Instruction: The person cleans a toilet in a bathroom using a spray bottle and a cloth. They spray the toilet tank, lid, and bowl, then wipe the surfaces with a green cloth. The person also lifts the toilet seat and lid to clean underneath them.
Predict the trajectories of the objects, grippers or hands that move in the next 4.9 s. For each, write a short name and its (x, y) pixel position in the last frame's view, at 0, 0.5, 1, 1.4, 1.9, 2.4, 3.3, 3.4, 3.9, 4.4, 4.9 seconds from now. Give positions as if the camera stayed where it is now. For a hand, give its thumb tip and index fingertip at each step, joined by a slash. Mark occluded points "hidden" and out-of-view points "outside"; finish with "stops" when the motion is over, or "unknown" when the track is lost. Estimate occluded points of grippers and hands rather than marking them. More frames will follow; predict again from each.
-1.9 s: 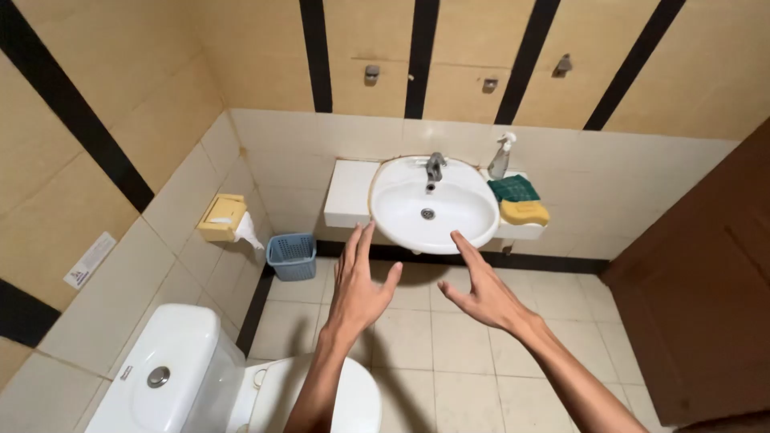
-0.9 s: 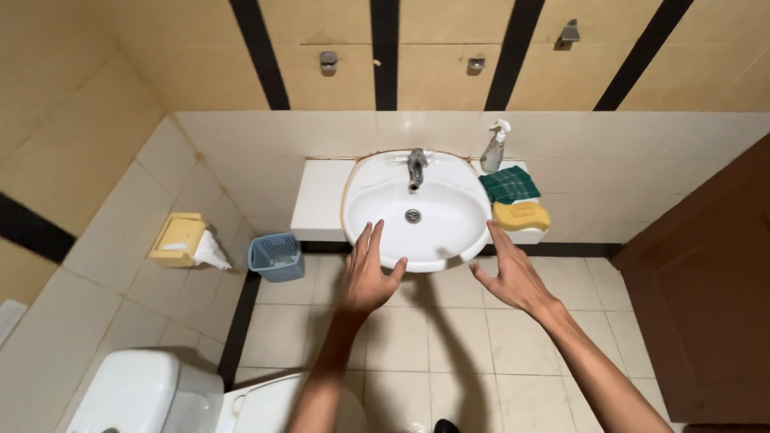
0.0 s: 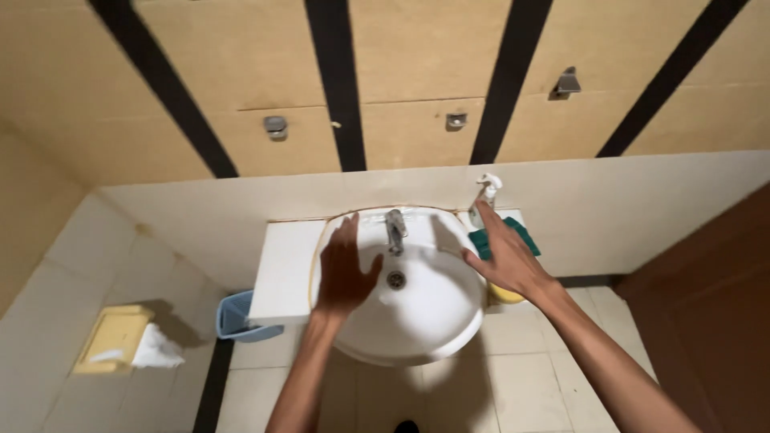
left hand: (380, 258)/(353, 216) (408, 218)/(385, 177) (410, 230)/(376, 198) (433, 275)/(394, 242) (513, 380)/(478, 333) (525, 343)/(494, 302) (527, 299)/(493, 279) (525, 297)/(491, 276) (506, 278)/(473, 260) (498, 305)/(465, 287) (485, 300)/(462, 290)
right hand: (464, 256)/(482, 201) (467, 215)/(480, 165) (454, 206)/(447, 165) (472, 237)/(464, 186) (559, 323)/(541, 264) (585, 300)/(572, 250) (549, 249)/(530, 215) (544, 249)/(527, 216) (514, 253)/(498, 226) (505, 293)/(485, 266) (503, 292)/(479, 268)

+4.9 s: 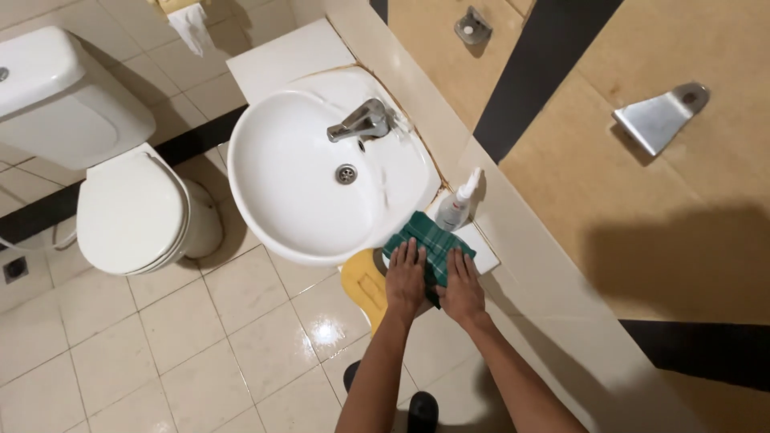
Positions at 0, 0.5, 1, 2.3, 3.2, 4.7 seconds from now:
clear spray bottle with white trigger: (456, 206) (456, 206) (456, 206) (456, 206) (456, 206) (473, 196)
left hand: (424, 275)/(421, 246) (421, 276)/(421, 249) (423, 280)/(421, 250) (430, 285)/(422, 247) (429, 248)/(428, 209) (460, 208)/(470, 189)
right hand: (439, 290)/(453, 251) (437, 295)/(453, 254) (436, 294)/(452, 252) (440, 289)/(453, 252) (450, 252)/(474, 226) (463, 207)/(474, 195)

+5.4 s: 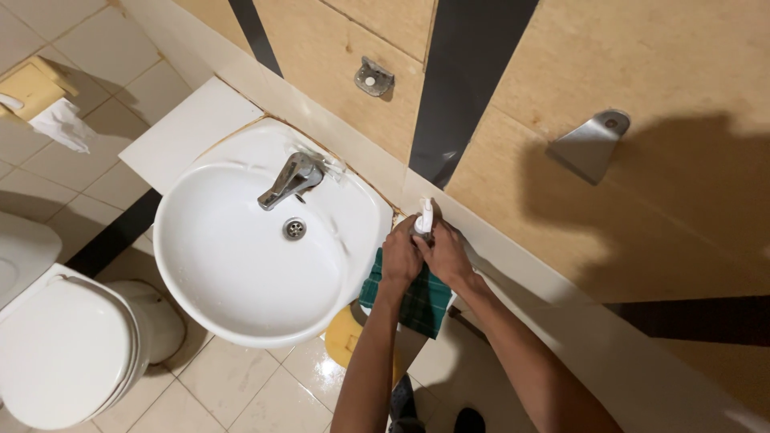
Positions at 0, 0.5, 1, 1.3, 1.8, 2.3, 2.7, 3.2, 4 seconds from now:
clear spray bottle with white trigger: (422, 231) (423, 229) (423, 229) (423, 229) (425, 228) (424, 230) (426, 240) (409, 344) outside
left hand: (418, 238)/(417, 214) (419, 236)/(417, 215) (419, 236)/(417, 214) (418, 235)/(416, 213) (420, 236)/(417, 213) (420, 236)/(417, 214) (429, 253)/(425, 219) (421, 344)/(385, 303) outside
right hand: (418, 237)/(423, 220) (419, 237)/(425, 218) (420, 235)/(426, 215) (420, 236)/(426, 218) (421, 237)/(429, 219) (422, 238)/(429, 213) (431, 247)/(434, 230) (408, 374)/(408, 336) outside

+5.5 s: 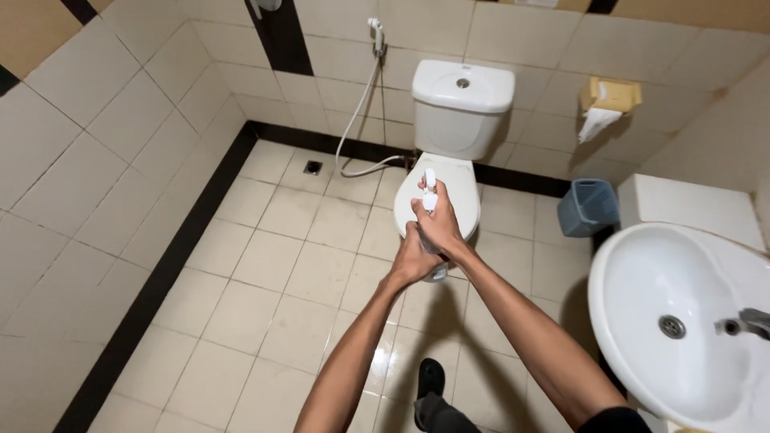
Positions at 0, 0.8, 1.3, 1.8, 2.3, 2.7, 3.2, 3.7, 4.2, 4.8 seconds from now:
clear spray bottle with white trigger: (432, 233) (411, 165) (425, 128) (452, 115) (449, 117) (446, 122) (458, 124) (491, 125) (504, 131) (493, 133)
left hand: (452, 255)/(422, 225) (421, 185)/(413, 152) (436, 144)/(428, 122) (463, 128)/(446, 116) (460, 131)/(444, 120) (459, 136)/(440, 130) (469, 139)/(450, 131) (502, 141)/(485, 130) (512, 149)/(498, 139) (500, 153)/(486, 140)
right hand: (415, 199)/(425, 180) (403, 127)/(414, 119) (415, 93)/(425, 95) (440, 83)/(448, 85) (438, 82)/(442, 94) (431, 91)/(436, 99) (446, 90)/(451, 99) (484, 90)/(488, 97) (500, 92)/(503, 99) (485, 96)/(486, 108)

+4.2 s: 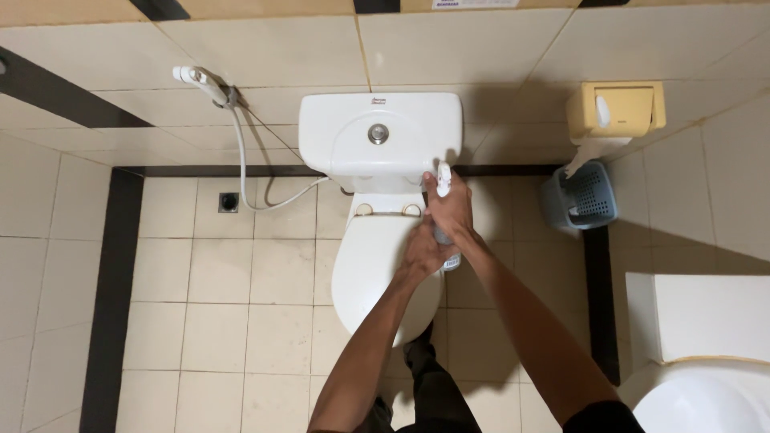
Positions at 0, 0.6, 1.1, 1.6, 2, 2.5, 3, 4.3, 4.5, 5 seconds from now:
clear spray bottle with white trigger: (444, 224) (428, 227) (400, 220) (394, 235) (385, 261) (352, 329) (359, 351) (427, 352) (428, 356) (397, 369)
left hand: (461, 249)/(439, 217) (444, 253)/(421, 222) (421, 242)/(391, 208) (417, 260)/(383, 223) (408, 287)/(372, 246) (377, 353)/(346, 304) (381, 376)/(354, 335) (449, 375)/(418, 342) (450, 377)/(420, 348) (421, 386)/(392, 358)
right hand: (424, 174)/(432, 171) (402, 181)/(410, 189) (367, 175)/(379, 177) (359, 193)/(371, 194) (349, 220)/(363, 218) (318, 293)/(331, 288) (333, 316)/(343, 308) (405, 313)/(412, 322) (404, 319)/(413, 326) (365, 336)/(374, 330)

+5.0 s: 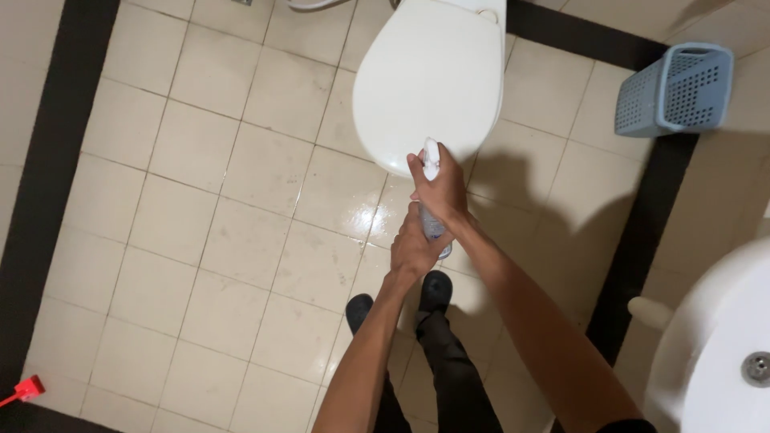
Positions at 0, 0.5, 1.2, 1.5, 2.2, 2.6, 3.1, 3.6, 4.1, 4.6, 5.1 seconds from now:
clear spray bottle with white trigger: (433, 209) (407, 229) (433, 254) (431, 246) (427, 235) (398, 239) (384, 238) (404, 235) (386, 216) (409, 205) (422, 202)
left hand: (456, 235)/(423, 202) (427, 256)/(397, 213) (441, 286)/(425, 232) (440, 274)/(422, 227) (436, 260)/(422, 228) (411, 257)/(394, 230) (399, 258)/(378, 226) (418, 257)/(398, 221) (402, 236)/(379, 206) (424, 226)/(398, 194) (436, 225)/(413, 200)
right hand: (408, 155)/(417, 156) (387, 177)/(397, 182) (428, 202)/(435, 209) (424, 205)/(430, 209) (422, 202)/(425, 215) (383, 210)/(389, 210) (370, 208)/(375, 211) (396, 203)/(398, 209) (366, 187)/(373, 194) (391, 169)/(397, 179) (405, 166)/(413, 169)

